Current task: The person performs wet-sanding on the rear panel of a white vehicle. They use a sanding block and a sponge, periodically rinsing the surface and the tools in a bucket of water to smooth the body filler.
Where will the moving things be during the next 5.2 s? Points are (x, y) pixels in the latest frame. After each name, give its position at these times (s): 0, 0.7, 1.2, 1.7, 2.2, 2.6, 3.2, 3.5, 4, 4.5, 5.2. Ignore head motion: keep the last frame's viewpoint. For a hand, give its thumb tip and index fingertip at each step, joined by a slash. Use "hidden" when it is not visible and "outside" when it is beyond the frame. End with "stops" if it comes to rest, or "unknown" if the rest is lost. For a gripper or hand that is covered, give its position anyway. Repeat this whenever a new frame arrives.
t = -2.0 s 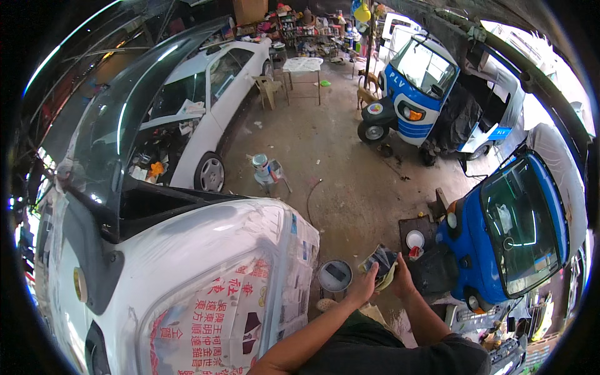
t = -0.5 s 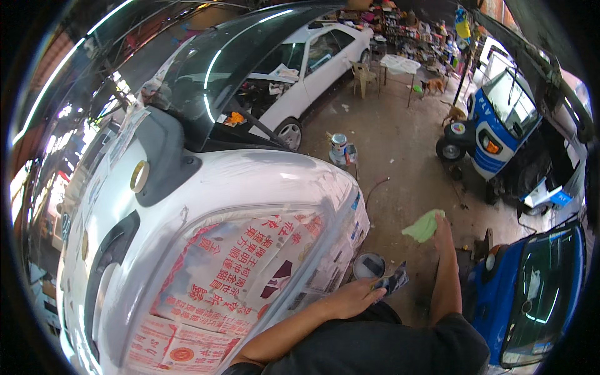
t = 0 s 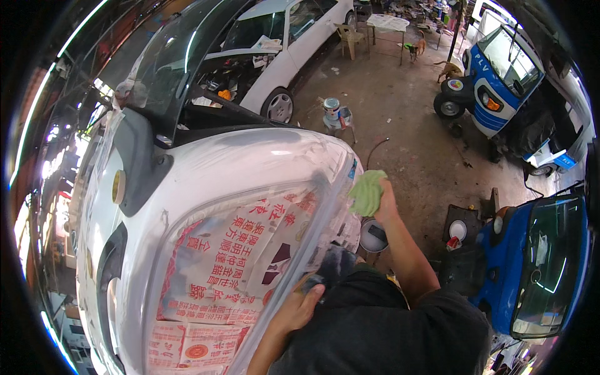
light green cloth: (367, 192) (314, 184) (331, 195) (330, 206) (297, 161) (279, 156) (285, 133) (232, 138) (208, 172) (347, 141) (114, 112)
sanding block with black sandpaper: (330, 268) (300, 279) (298, 280) (301, 279) (297, 278) (288, 276) (292, 265) (292, 264) (284, 271) (290, 271) (289, 293)
left hand: (320, 286)/(318, 281) (293, 296)/(296, 288) (291, 295)/(294, 288) (294, 295)/(297, 291) (289, 293)/(291, 287) (281, 288)/(287, 285) (287, 277)/(293, 277) (287, 281)/(292, 280) (280, 285)/(286, 284) (286, 287)/(289, 283) (298, 307)/(291, 296)
right hand: (380, 177)/(370, 173) (314, 188)/(314, 177) (328, 190)/(334, 184) (336, 193)/(331, 195) (295, 162)/(303, 148) (282, 158)/(285, 141) (285, 131)/(290, 126) (231, 139)/(237, 131) (212, 185)/(203, 161) (346, 132)/(347, 130) (101, 113)/(105, 92)

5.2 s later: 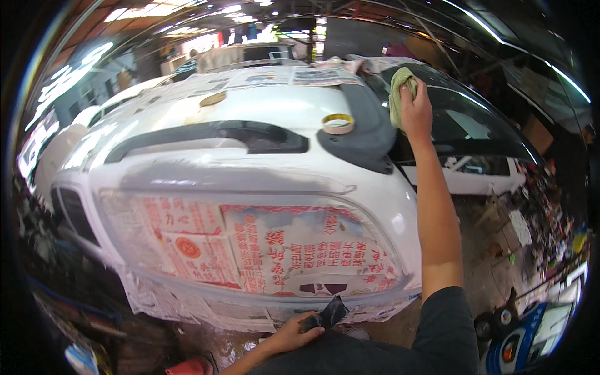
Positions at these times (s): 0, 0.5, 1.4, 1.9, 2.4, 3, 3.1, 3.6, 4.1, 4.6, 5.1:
light green cloth: (399, 94) (371, 113) stops
sanding block with black sandpaper: (328, 315) (273, 285) (358, 292) (411, 285) (326, 191) (337, 196) (315, 197) (326, 197) (319, 194) (305, 193) (288, 191)
left hand: (323, 329)/(322, 317) (268, 297)/(272, 285) (345, 298)/(349, 291) (342, 325)/(353, 310) (281, 327)/(281, 321) (262, 353)/(263, 353) (261, 352)/(263, 355) (257, 352)/(257, 353) (258, 346)/(259, 348) (257, 348)/(258, 351) (248, 345)/(249, 349)
right hand: (403, 85)/(412, 78) (294, 281)/(288, 262) (380, 300)/(370, 298) (414, 276)/(414, 269) (321, 197)/(330, 190) (330, 195)/(341, 192) (317, 196)/(323, 192) (326, 196)/(333, 193) (310, 194)/(319, 190) (296, 194)/(303, 188) (280, 195)/(294, 186)

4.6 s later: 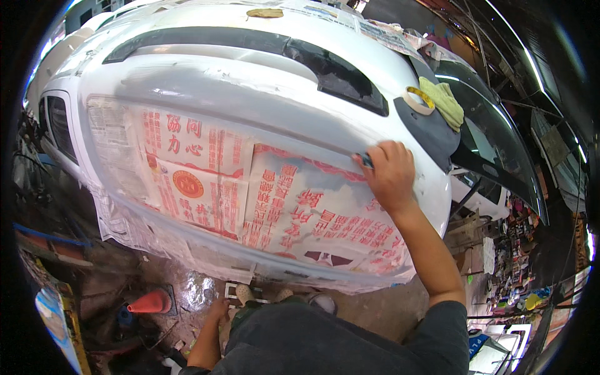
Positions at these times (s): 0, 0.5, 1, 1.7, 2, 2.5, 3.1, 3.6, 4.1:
sanding block with black sandpaper: (366, 160) (348, 151) (294, 134) (332, 147) (284, 131) (319, 142) (350, 153) (381, 164) (342, 283)
left hand: (229, 299)/(229, 302) (220, 294)/(220, 299) (219, 294)/(216, 297) (217, 294)/(215, 295) (216, 297)/(215, 297) (214, 297)/(214, 297) (220, 293)/(218, 295) (264, 259)/(263, 257) (266, 127)/(277, 89)
right hand: (353, 157)/(366, 153) (335, 152)/(357, 148) (292, 137)/(309, 132) (314, 142)/(331, 138) (286, 135)/(291, 127) (311, 143)/(327, 137) (335, 150)/(352, 148) (373, 163)/(391, 160) (336, 282)/(344, 280)

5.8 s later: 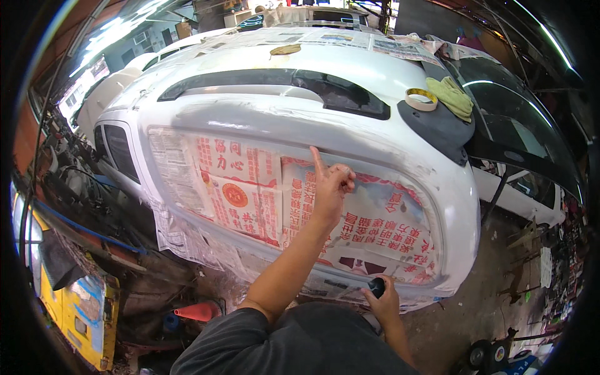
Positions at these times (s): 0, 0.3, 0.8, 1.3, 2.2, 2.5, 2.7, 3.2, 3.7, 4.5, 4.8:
sanding block with black sandpaper: (376, 287) (383, 290) (415, 272) (404, 171) (305, 147) (261, 141) (271, 141) (281, 137) (268, 207) (306, 276) (300, 276)
left hand: (344, 172)/(313, 151) (382, 184)/(349, 159) (416, 206)/(397, 174) (292, 299)/(291, 295) (270, 316)/(271, 318) (267, 325)/(269, 328) (265, 326)/(267, 328) (254, 324)/(257, 326) (269, 311)/(269, 309) (313, 290)/(300, 272) (304, 286)/(289, 269)
right hand: (363, 291)/(379, 276) (373, 292)/(386, 281) (401, 272)/(415, 261) (403, 171)/(410, 168) (310, 146)/(310, 144) (269, 137)/(269, 136) (277, 140)/(275, 137) (277, 139)/(278, 131) (269, 205)/(269, 199) (316, 282)/(314, 270) (303, 282)/(300, 270)

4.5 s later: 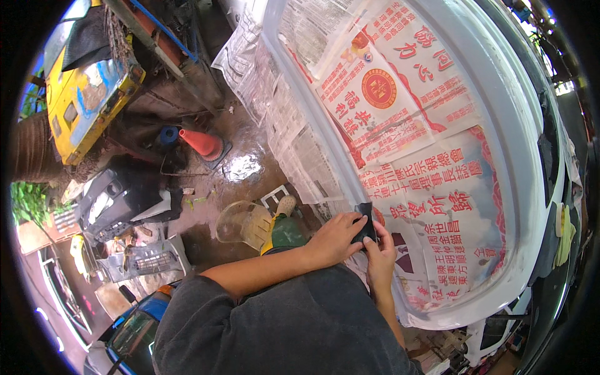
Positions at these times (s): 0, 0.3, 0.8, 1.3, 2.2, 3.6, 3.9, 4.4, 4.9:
sanding block with black sandpaper: (364, 225) (362, 222) (368, 226) (377, 219) (369, 202) (376, 212) (378, 213) (382, 215) (386, 216)
left hand: (358, 244)/(364, 218) (356, 234)/(358, 206) (364, 238)/(366, 206) (368, 222)/(374, 202) (361, 205)/(361, 203) (362, 214)/(362, 208) (349, 204)/(349, 197) (345, 196)/(345, 193) (354, 207)/(356, 202)
right hand: (367, 239)/(373, 224) (361, 231)/(366, 215) (370, 230)/(370, 220) (381, 223)/(390, 210) (363, 204)/(365, 199) (370, 211)/(368, 205) (362, 215)/(361, 207) (361, 217)/(364, 211) (385, 217)/(389, 213)

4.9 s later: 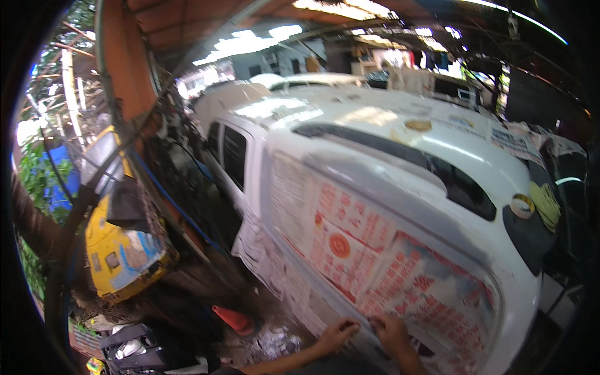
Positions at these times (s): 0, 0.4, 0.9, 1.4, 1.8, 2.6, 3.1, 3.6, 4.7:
sanding block with black sandpaper: (375, 322) (395, 217) (384, 207) (356, 190) (351, 189) (314, 167) (314, 167) (318, 168) (349, 186)
left hand: (356, 328)/(358, 325) (327, 348)/(326, 348) outside (291, 362)/(292, 360) (288, 365)/(288, 365) (287, 366)/(288, 368) (283, 370)/(283, 369) (284, 368)/(286, 371) (284, 363)/(284, 362)
right hand: (373, 323)/(377, 319) (402, 220)/(403, 219) (383, 204)/(385, 202) (356, 189)/(356, 187) (347, 184)/(347, 181) (316, 165)/(315, 163) (313, 165)/(313, 162) (315, 165)/(315, 163) (349, 184)/(350, 182)

